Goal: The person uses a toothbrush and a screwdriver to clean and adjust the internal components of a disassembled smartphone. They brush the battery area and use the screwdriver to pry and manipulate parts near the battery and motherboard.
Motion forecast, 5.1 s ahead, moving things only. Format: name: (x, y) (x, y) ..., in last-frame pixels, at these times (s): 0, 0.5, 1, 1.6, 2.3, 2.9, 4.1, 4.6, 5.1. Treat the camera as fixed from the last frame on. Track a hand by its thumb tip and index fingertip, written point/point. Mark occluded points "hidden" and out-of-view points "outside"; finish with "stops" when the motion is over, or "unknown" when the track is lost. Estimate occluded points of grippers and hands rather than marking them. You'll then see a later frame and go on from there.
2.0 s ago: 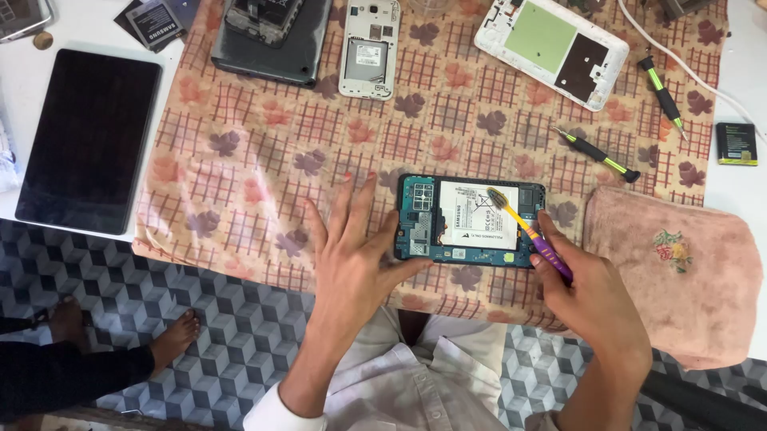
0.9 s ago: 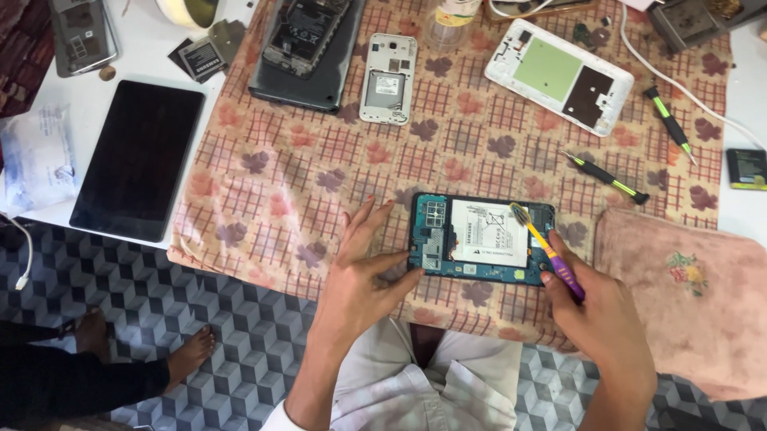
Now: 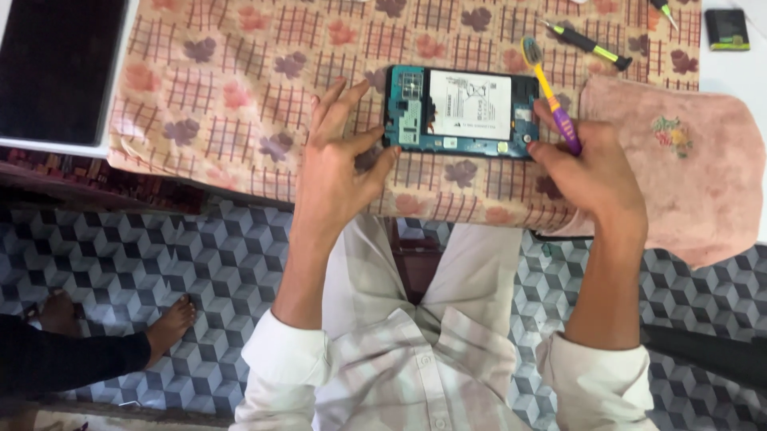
yellow and purple toothbrush: (552, 101) (549, 109) (552, 117) (566, 146) (582, 166) (595, 172) (638, 74) (617, 36) (466, 51)
black and green screwdriver: (587, 44) (587, 44) (587, 44) (587, 44) (587, 44) (587, 44) (587, 44) (578, 21) (441, 40)
left hand: (392, 155)/(386, 133) (392, 158)/(391, 139) (394, 162)/(393, 137) (394, 157)/(382, 131) (414, 170)/(377, 134) (414, 160)/(377, 137) (414, 151)/(383, 102) (412, 149)/(386, 98) (413, 149)/(386, 97)
right hand: (539, 149)/(540, 115) (529, 171)/(535, 122) (542, 180)/(536, 131) (538, 185)/(545, 132) (548, 201)/(554, 154) (557, 207)/(568, 160) (606, 37)/outside (581, 42)/(584, 8) (425, 35)/(425, 43)

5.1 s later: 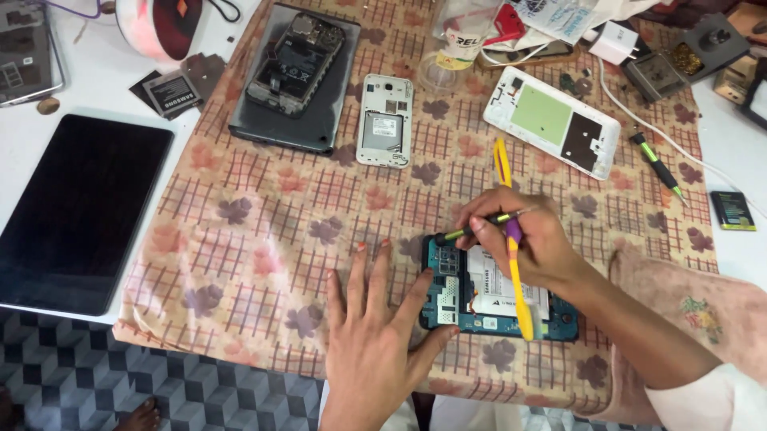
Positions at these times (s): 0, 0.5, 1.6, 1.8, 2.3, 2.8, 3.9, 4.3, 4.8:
yellow and purple toothbrush: (513, 239) (519, 240) (564, 239) (538, 260) (541, 259) (534, 265) (554, 249) (543, 250) (552, 238)
black and green screwdriver: (485, 224) (491, 215) (529, 207) (521, 227) (527, 226) (523, 235) (535, 213) (529, 212) (532, 206)
left hand: (454, 329)/(426, 271) (474, 333)/(437, 266) (472, 326)/(435, 269) (473, 328)/(436, 269) (473, 326)/(437, 266) (480, 326)/(443, 268) (439, 286)/(450, 233) (447, 280)/(459, 248) (450, 272)/(453, 255)
right hand: (470, 219)/(469, 223) (479, 226)/(478, 211) (505, 207)/(491, 229) (491, 225)/(481, 238) (490, 223)/(485, 240) (488, 230)/(483, 248) (501, 209)/(492, 235) (499, 213)/(488, 232) (511, 203)/(494, 227)

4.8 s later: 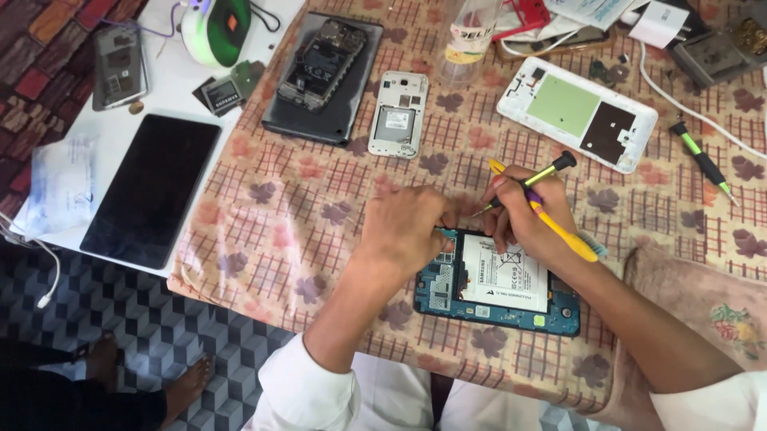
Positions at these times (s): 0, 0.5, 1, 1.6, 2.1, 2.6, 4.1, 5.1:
yellow and purple toothbrush: (543, 213) (548, 204) (554, 205) (553, 204) (554, 206) (553, 210) (555, 258) (515, 295)
black and green screwdriver: (525, 183) (524, 179) (530, 179) (528, 179) (527, 181) (526, 183) (522, 231) (497, 269)
left hand: (444, 246)/(448, 230) (463, 223)/(452, 209) (437, 253)/(445, 234) (424, 298)/(442, 269) (446, 316)/(430, 292) (443, 267)/(438, 253) (435, 309)/(435, 261) (432, 311)/(433, 253)
right hand: (501, 181)/(487, 204) (506, 177)/(490, 201) (510, 175)/(495, 200) (507, 175)/(495, 201) (506, 177)/(492, 202) (507, 180)/(495, 205) (490, 244)/(495, 258) (464, 280)/(459, 280)

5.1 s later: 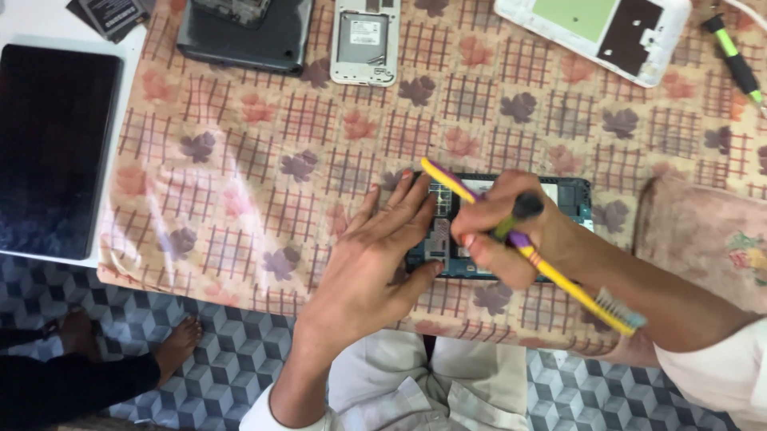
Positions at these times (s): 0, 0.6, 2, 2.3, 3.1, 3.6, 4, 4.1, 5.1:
yellow and purple toothbrush: (530, 251) (657, 318) (616, 321) (633, 341) hidden hidden hidden hidden (674, 353)
black and green screwdriver: (508, 223) (657, 279) (640, 301) (647, 317) hidden hidden hidden hidden (706, 319)
left hand: (434, 275)/(431, 209) (439, 277)/(406, 248) (428, 274)/(407, 252) (408, 328)/(354, 295) (238, 343)/(250, 321) (231, 283)/(251, 284) (266, 300)/(263, 284) (276, 292)/(265, 271) (487, 282)/(452, 202)
right hand: (470, 237)/(464, 238) (567, 274)/(571, 249) (576, 272)/(590, 271) (595, 280)/(596, 268) (598, 328)/(604, 312) (608, 333)/(612, 312) (623, 340)/(625, 315) (634, 350)/(633, 321) (652, 277)/(637, 302)

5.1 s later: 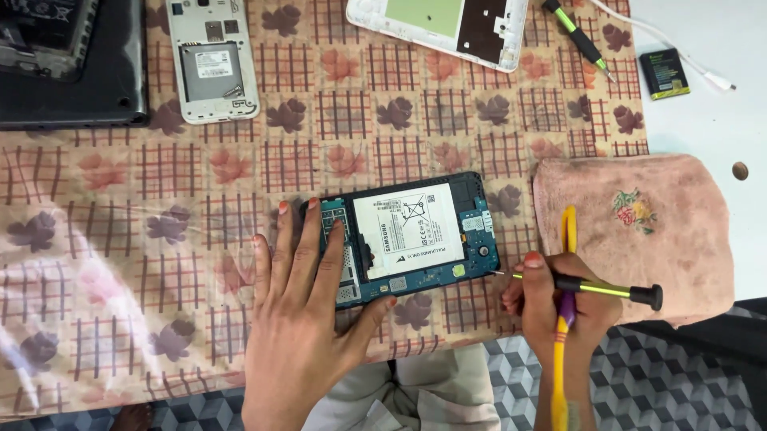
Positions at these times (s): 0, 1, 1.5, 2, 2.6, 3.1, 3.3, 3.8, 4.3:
yellow and purple toothbrush: (563, 323) (557, 312) (562, 309) (559, 308) (649, 297) (644, 296) (646, 296) (642, 297) (582, 282)
black and green screwdriver: (581, 285) (582, 284) (588, 287) (587, 284) (635, 251) (632, 250) (631, 248) (629, 251) (577, 246)
left hand: (387, 299)/(333, 225) (494, 353)/(474, 264) (465, 303)/(476, 261) (465, 304)/(476, 260) (468, 317)/(458, 245) (447, 285)/(442, 192) (444, 280)/(430, 198) (440, 282)/(479, 195) (434, 262)/(446, 230)
right hand: (533, 256)/(527, 282) (528, 248)/(524, 268) (535, 250)/(527, 268) (530, 247)/(525, 265) (615, 233)/(594, 250) (608, 233)/(591, 245) (610, 233)/(593, 245) (607, 236)/(590, 251) (534, 234)/(526, 228)

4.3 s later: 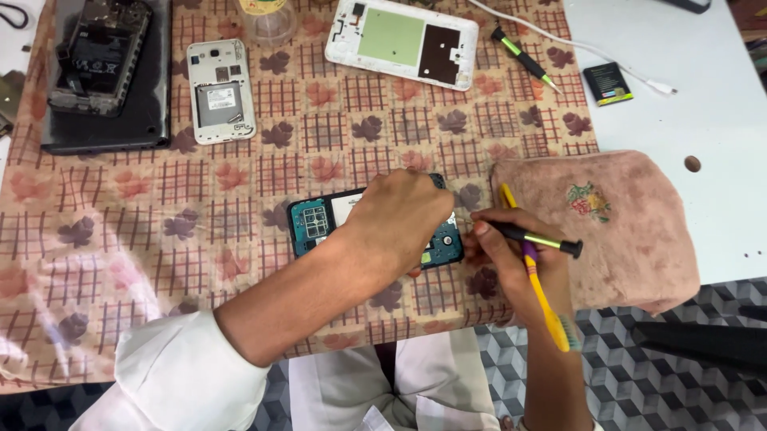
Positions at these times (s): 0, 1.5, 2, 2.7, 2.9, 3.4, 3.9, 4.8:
yellow and purple toothbrush: (532, 267) (557, 254) (523, 253) (522, 251) (517, 252) (502, 261) (513, 266) (517, 254)
black and green screwdriver: (525, 235) (556, 227) (506, 247) (505, 242) (499, 244) (476, 253) (487, 256) (487, 242)
left hand: (402, 257)/(411, 228) (440, 249)/(454, 204) (438, 231)/(455, 209) (436, 219)/(458, 187) (439, 225)/(448, 181) (433, 229)/(440, 181) (442, 207)/(445, 176) (317, 294)/(293, 226)
right hand: (486, 227)/(481, 224) (513, 214)/(504, 208) (466, 251)/(471, 233) (465, 247)/(469, 223) (468, 244)/(465, 218) (461, 266)/(455, 228) (469, 267)/(455, 233) (468, 244)/(460, 225)

